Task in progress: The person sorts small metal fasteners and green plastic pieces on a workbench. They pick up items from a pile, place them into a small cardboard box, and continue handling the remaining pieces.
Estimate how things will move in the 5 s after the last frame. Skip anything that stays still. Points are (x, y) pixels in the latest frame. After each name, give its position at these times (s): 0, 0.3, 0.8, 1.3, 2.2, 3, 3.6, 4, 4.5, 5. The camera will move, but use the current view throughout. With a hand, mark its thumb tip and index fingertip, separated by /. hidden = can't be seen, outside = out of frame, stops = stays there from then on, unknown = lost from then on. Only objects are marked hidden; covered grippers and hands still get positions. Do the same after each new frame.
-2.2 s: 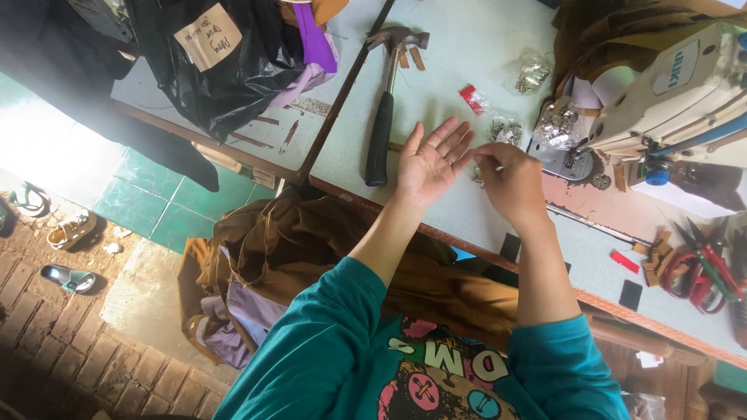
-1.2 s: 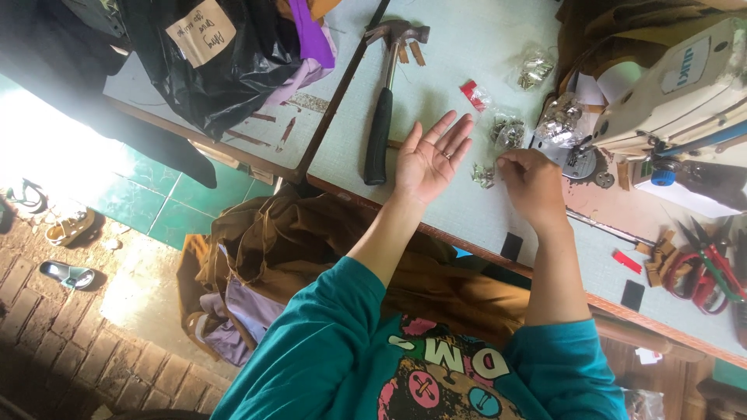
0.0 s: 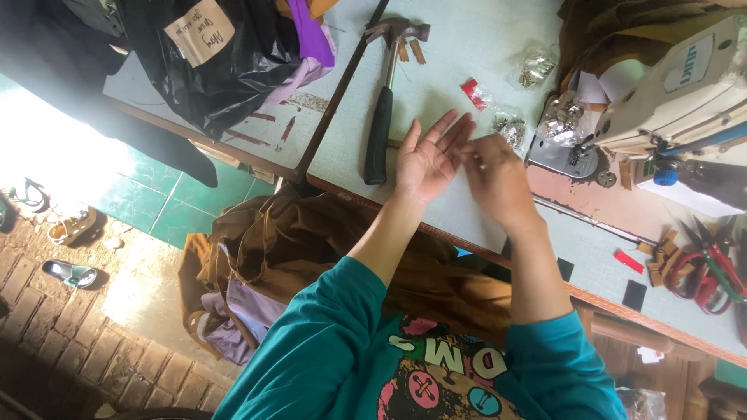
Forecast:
left hand: (415, 118)/(454, 111) (441, 128)/(456, 112) (455, 150)/(456, 115) (426, 125)/(454, 113) (451, 145)/(457, 113) (432, 127)/(456, 114) (420, 121)/(457, 113) (419, 122)/(456, 113) (420, 120)/(458, 112) (431, 125)/(462, 117)
right hand: (467, 155)/(463, 153) (499, 162)/(492, 158) (492, 170)/(488, 168) (465, 147)/(458, 142) (479, 173)/(478, 169) (484, 155)/(487, 148) (507, 177)/(502, 168) (498, 182)/(492, 181) (479, 151)/(474, 151) (517, 148)/(538, 145)

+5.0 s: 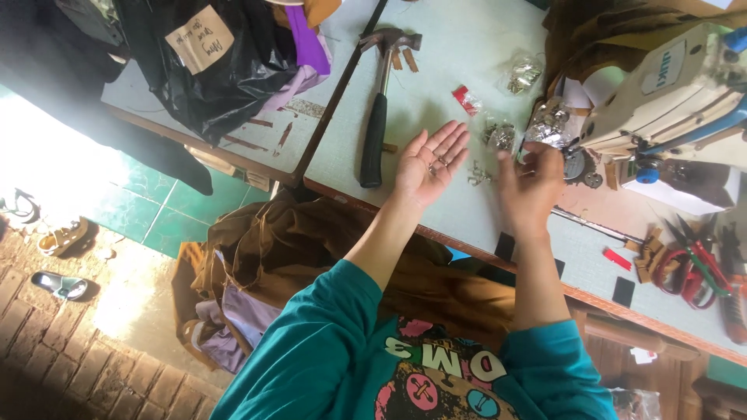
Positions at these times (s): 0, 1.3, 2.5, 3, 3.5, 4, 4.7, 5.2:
bunch of small loose metal fasteners: (479, 175) (479, 175) (479, 175) (479, 175) (479, 175) (479, 175) (450, 172) (431, 170)
left hand: (423, 130)/(453, 122) (473, 96)/(471, 117) (439, 108)/(453, 109) (422, 125)/(446, 119) (419, 124)/(449, 119) (415, 123)/(450, 117) (413, 125)/(448, 114) (432, 131)/(447, 115)
right hand: (506, 151)/(526, 148) (514, 142)/(513, 144) (511, 138)/(512, 143) (522, 183)/(518, 180) (488, 183)/(487, 178) (481, 159)/(476, 156) (441, 151)/(434, 142) (523, 179)/(518, 174)

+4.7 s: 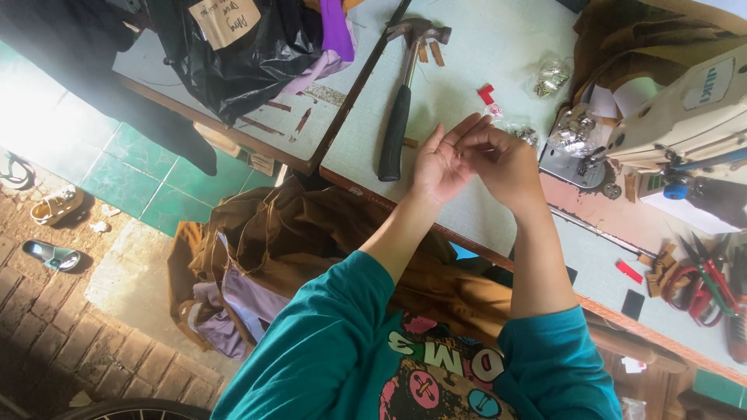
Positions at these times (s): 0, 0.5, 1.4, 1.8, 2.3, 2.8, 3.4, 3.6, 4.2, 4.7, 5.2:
bunch of small loose metal fasteners: (469, 174) (450, 170) (451, 164) stops
left hand: (440, 122)/(477, 114) (459, 130)/(475, 114) (443, 123)/(478, 114) (434, 119)/(477, 113) stops
right hand: (469, 152)/(463, 142) (548, 187)/(543, 181) (505, 148)/(501, 142) (520, 176)/(521, 171) (496, 160)/(494, 158) (519, 186)/(515, 182) (520, 173)/(515, 172) (497, 155)/(489, 151) (503, 181)/(503, 180) (517, 173)/(515, 174) (470, 152)/(469, 149)

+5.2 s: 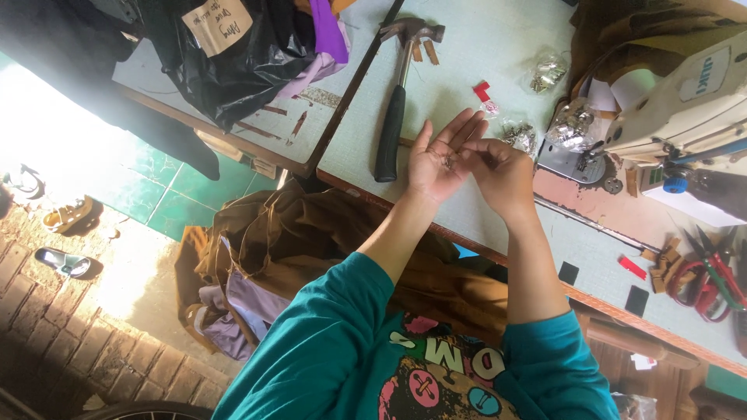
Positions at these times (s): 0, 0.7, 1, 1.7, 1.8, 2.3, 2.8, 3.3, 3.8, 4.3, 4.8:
small clear bag of metal fasteners: (518, 136) (518, 136) (518, 136) (518, 136) (518, 136) (528, 140) (527, 149) (534, 151) (529, 144) (523, 145) (520, 131)
bunch of small loose metal fasteners: (447, 162) (448, 161) (448, 162) (447, 160) (450, 162) (484, 137) hidden hidden hidden hidden hidden
left hand: (426, 119)/(469, 110) (424, 119)/(468, 110) (425, 118)/(468, 110) (432, 117)/(471, 109) (440, 119)/(470, 115) (483, 96)/(495, 100) (521, 62)/(531, 99) (561, 81)/(564, 113) (539, 77)/(562, 93) (480, 146)/(480, 115) (509, 117)/(509, 115)
right hand: (464, 152)/(463, 148) (513, 175)/(513, 172) (502, 169)/(499, 168) (471, 152)/(473, 144) (506, 149)/(513, 134) (520, 152)/(527, 161) (543, 149)/(530, 162) (554, 145)/(534, 163) (546, 145)/(534, 159) (546, 148)/(535, 157) (531, 157)/(536, 153)

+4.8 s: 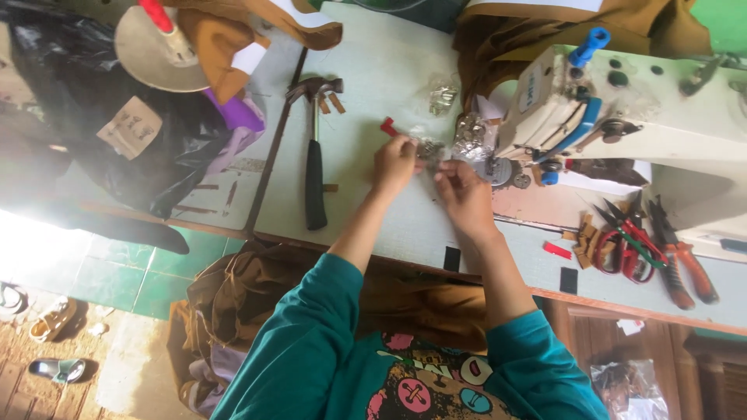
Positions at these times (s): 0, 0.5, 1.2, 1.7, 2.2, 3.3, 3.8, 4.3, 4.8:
small white cardboard box: (603, 175) (608, 176) (552, 236) (469, 261) (366, 164) (378, 129) stops
small clear bag of metal fasteners: (428, 152) (422, 121) stops
larger clear bag of metal parts with red strip: hidden hidden hidden (457, 282) (457, 282) (393, 157) (398, 161) (390, 154) (388, 148)
left hand: (414, 142)/(416, 139) (414, 145)/(398, 130) (440, 189)/(447, 183) (450, 227)/(443, 232) (331, 151)/(332, 143) (371, 161)/(373, 161) (370, 166)/(381, 160) (361, 160)/(371, 155) (371, 145)/(372, 148)
right hand: (435, 176)/(439, 172) (577, 188)/(583, 172) (543, 288)/(550, 273) (451, 314)/(454, 309) (394, 188)/(384, 177) (409, 159)/(406, 159) (406, 153)/(405, 149) (413, 158)/(398, 146) (407, 149)/(395, 137)

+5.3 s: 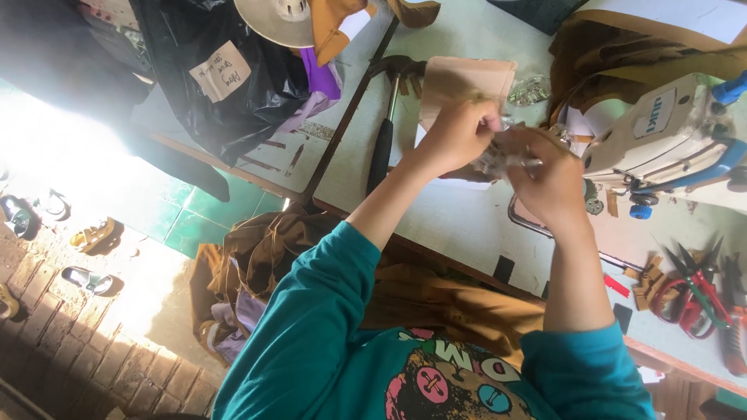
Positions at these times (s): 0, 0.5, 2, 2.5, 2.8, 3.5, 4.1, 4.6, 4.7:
small white cardboard box: (465, 123) (465, 123) (465, 123) (465, 123) (465, 132) (476, 134) (474, 132) stops
larger clear bag of metal parts with red strip: (500, 155) (542, 214) (556, 213) (572, 220) (575, 210) stops
left hand: (490, 129)/(495, 128) (441, 161)/(447, 158) (533, 228)/(524, 213) (528, 258)/(561, 228) (444, 158)/(434, 136) (435, 161)/(440, 113) (427, 169)/(435, 139) (431, 148)/(435, 134) (431, 147)/(441, 139)
right hand: (513, 155)/(509, 135) (546, 249)/(568, 225) (552, 238)/(563, 229) (587, 239)/(597, 229) (514, 210)/(515, 202) (459, 199)/(454, 203) (455, 195)/(452, 197) (449, 196)/(454, 187) (431, 191)/(442, 178)

